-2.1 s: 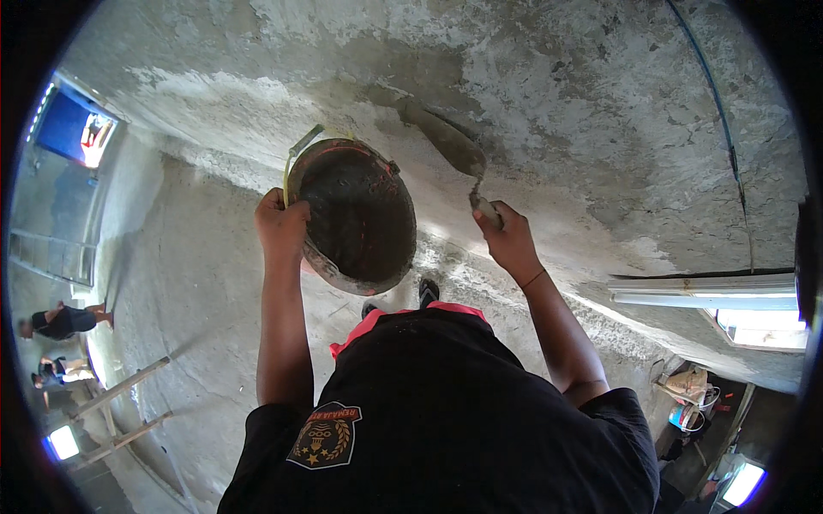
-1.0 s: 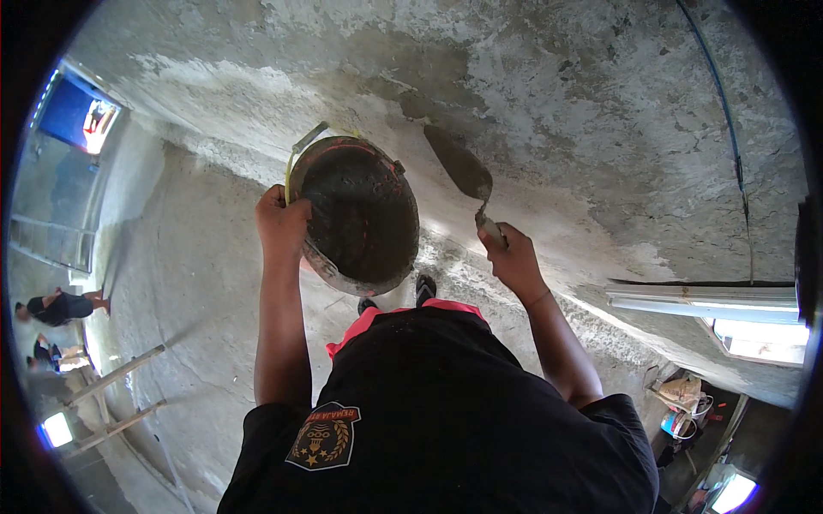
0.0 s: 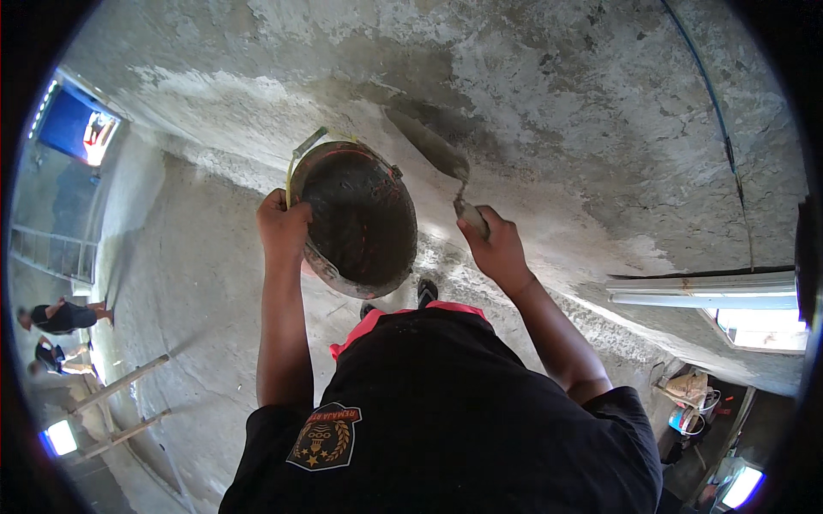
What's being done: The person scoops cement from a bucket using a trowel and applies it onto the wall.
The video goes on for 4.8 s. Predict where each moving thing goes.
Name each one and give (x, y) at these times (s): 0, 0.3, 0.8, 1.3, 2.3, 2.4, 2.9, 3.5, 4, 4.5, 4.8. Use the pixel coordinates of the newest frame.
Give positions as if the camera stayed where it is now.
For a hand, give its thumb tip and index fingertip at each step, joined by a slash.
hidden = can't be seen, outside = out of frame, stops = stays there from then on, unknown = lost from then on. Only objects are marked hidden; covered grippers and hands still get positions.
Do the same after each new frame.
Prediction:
cement bucket with yellow handle: (352, 218) (348, 221) (349, 222) (359, 218) (371, 241) (374, 245) (395, 286) (442, 339) (477, 357) (525, 350) (548, 355)
pointed metal trowel: (445, 159) (466, 159) (453, 167) (447, 155) (401, 227) (395, 216) (418, 258) (462, 291) (487, 305) (528, 306) (543, 324)
left hand: (304, 209)/(301, 209) (300, 211)/(296, 211) (300, 213)/(298, 212) (308, 208)/(304, 210) (325, 225)/(316, 221) (323, 228)/(317, 224) (352, 261)/(345, 253) (404, 312)/(401, 301) (450, 328)/(446, 318) (495, 333)/(494, 322) (520, 347)/(520, 336)
right hand: (464, 222)/(474, 214) (471, 224)/(480, 218) (463, 228)/(474, 218) (470, 218)/(479, 208) (472, 229)/(455, 211) (472, 215)/(447, 201) (490, 246)/(461, 239) (518, 302)/(494, 285) (542, 318)/(521, 302) (575, 308)/(556, 294) (593, 318)/(576, 307)

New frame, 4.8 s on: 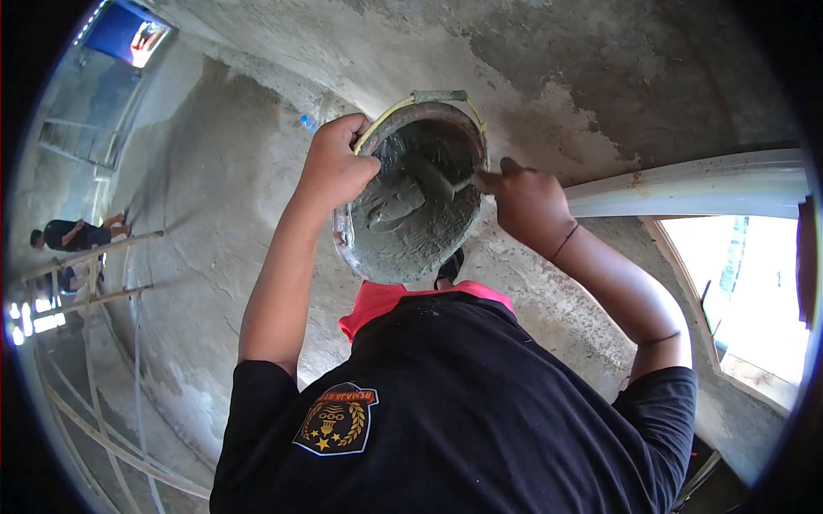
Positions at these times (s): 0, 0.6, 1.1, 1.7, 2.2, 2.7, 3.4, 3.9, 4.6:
cement bucket with yellow handle: (411, 191) (447, 240) (474, 308) (537, 335) (570, 336) (575, 339) (563, 328) (557, 330) (553, 333)
pointed metal trowel: (437, 181) (471, 221) (464, 305) (502, 331) (535, 334) (540, 339) (559, 322) stops
left hand: (370, 162)/(371, 148) (402, 211)/(399, 204) (427, 281)/(422, 282) (499, 312)/(499, 312) (537, 320)/(541, 320) (540, 329)/(544, 328) (521, 325)/(522, 324) (516, 327)/(515, 327) (511, 332)/(512, 332)
right hand: (506, 197)/(485, 177) (539, 249)/(519, 227) (521, 332)/(509, 311) (556, 352)/(545, 332) (583, 354)/(573, 333) (581, 363)/(575, 342) (586, 360)/(590, 338) stops

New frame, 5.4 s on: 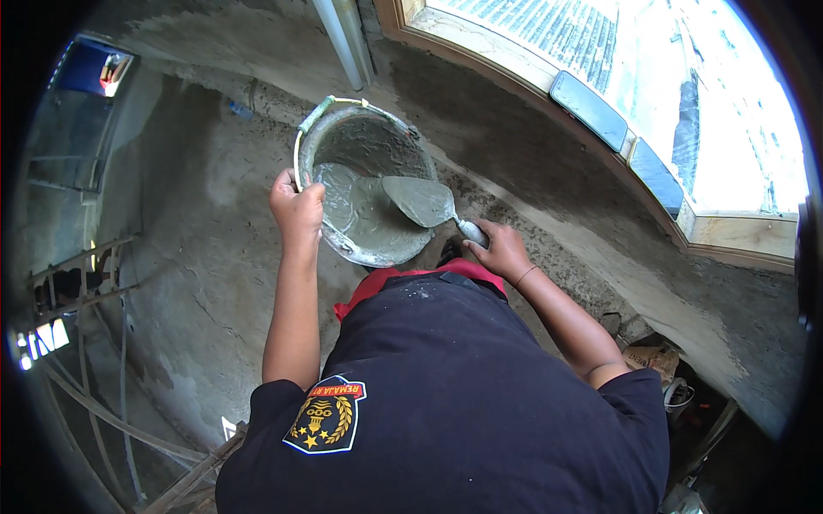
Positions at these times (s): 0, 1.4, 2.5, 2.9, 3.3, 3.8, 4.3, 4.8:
pointed metal trowel: (427, 202) (434, 199) (457, 161) (469, 157) (464, 161) (464, 170) (465, 156) (461, 148)
left hand: (318, 187)/(309, 182) (359, 186)/(353, 185) (350, 186)/(346, 189) (348, 193)/(344, 194) (347, 198)/(344, 198) (348, 200)/(345, 201) stops
right hand: (468, 244)/(474, 226) (447, 233)/(458, 227) (471, 184)/(481, 187) (472, 181)/(481, 190) (467, 187)/(481, 195) (465, 193)/(476, 201) (470, 179)/(483, 188) (466, 164)/(483, 171)

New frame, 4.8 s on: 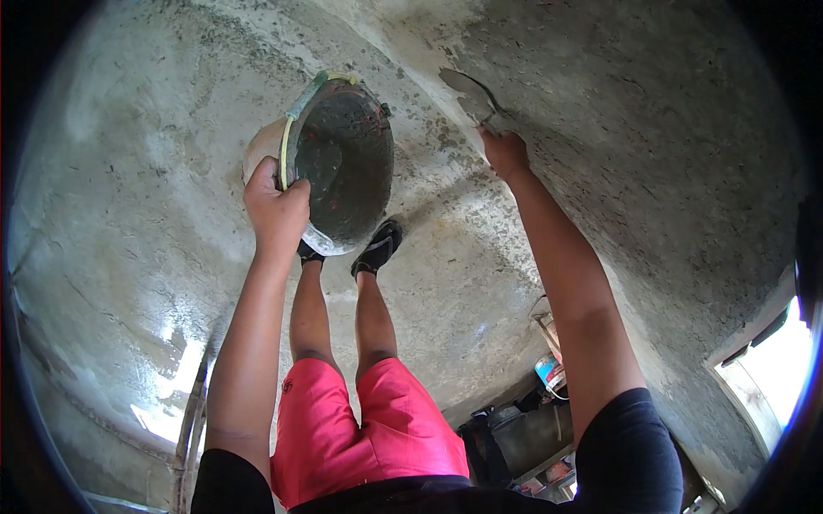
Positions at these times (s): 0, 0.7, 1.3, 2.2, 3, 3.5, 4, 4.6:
cement bucket with yellow handle: (328, 164) (332, 169) (334, 172) (330, 173) (336, 176) (334, 180) (331, 176) (332, 171)
pointed metal trowel: (477, 103) (486, 105) (483, 112) (467, 109) (471, 113) (463, 121) (479, 124) (436, 192)
left hand: (298, 181)/(292, 182) (304, 187)/(298, 187) (305, 187)/(300, 186) (304, 190)/(298, 191) (306, 193)/(299, 194) (306, 198)/(305, 191) (306, 195)/(305, 187) (309, 176)/(300, 173)
right hand: (482, 130)/(494, 143) (491, 139)/(503, 153) (485, 140)/(498, 153) (467, 140)/(480, 153) (466, 137)/(475, 155) (468, 142)/(477, 164) (482, 153)/(487, 172) (464, 251)/(477, 236)

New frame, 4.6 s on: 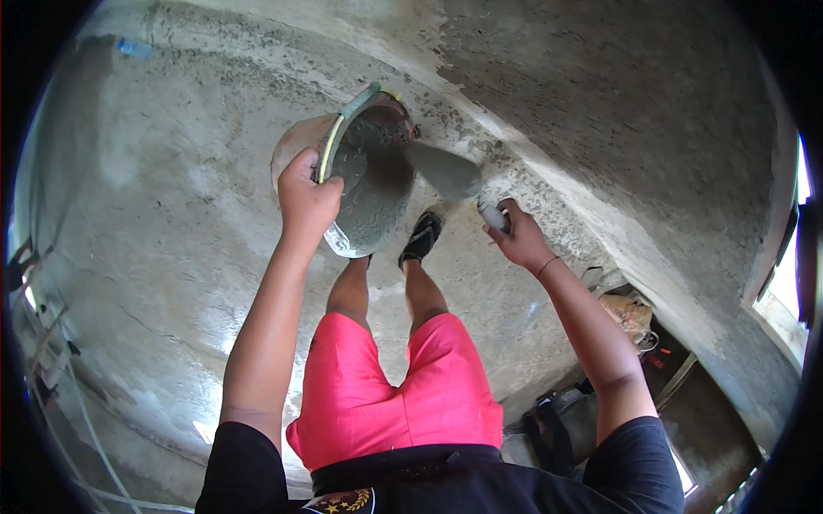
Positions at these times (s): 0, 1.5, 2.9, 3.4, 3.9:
cement bucket with yellow handle: (352, 171) (354, 163) (333, 168) (330, 177) (336, 179)
pointed metal trowel: (453, 176) (398, 194) (475, 114) (489, 116) (484, 113)
left hand: (334, 178)/(325, 177) (317, 169)/(308, 171) (300, 188)/(296, 186) (297, 201)/(296, 194) (305, 200)/(299, 203)
right hand: (489, 225)/(499, 210) (433, 245)/(443, 232) (477, 145)/(484, 155) (492, 143)/(497, 163) (489, 137)/(490, 157)

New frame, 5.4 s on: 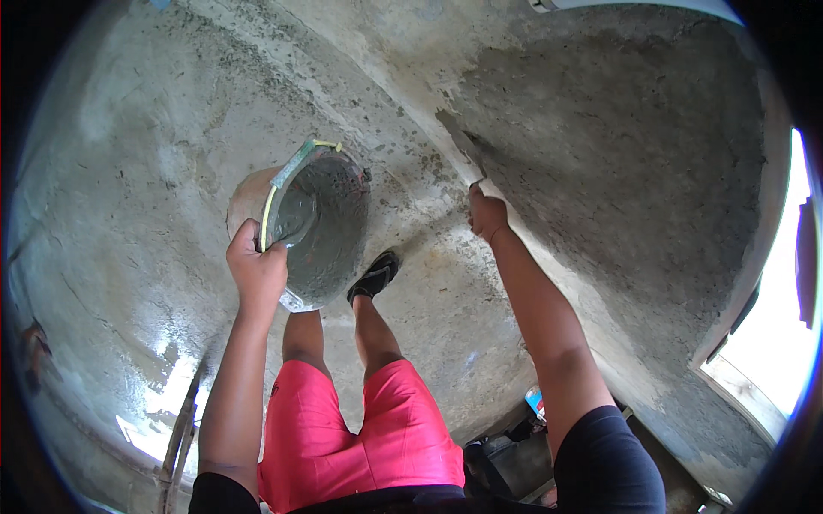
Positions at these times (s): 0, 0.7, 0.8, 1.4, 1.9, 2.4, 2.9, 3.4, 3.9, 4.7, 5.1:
cement bucket with yellow handle: (306, 225) (303, 227) (321, 216) (319, 287) (448, 463) outside outside outside outside outside outside
pointed metal trowel: (472, 157) (469, 152) (495, 152) (470, 264) (484, 354) (470, 411) (380, 494) (362, 503) outside (427, 462) (423, 445)
left hand: (275, 246)/(272, 242) (265, 249)/(261, 248) (288, 236)/(284, 235) (257, 291)/(245, 297) outside unknown
right hand: (472, 183)/(470, 207) (465, 183)/(465, 193) (494, 187)/(495, 190) (482, 334)/(490, 322) (541, 375)/(565, 351) (554, 396)/(558, 383) (474, 462)/(484, 435) (467, 467)/(471, 447) (483, 474)/(488, 457) (477, 454)/(490, 413) (477, 449)/(489, 409)

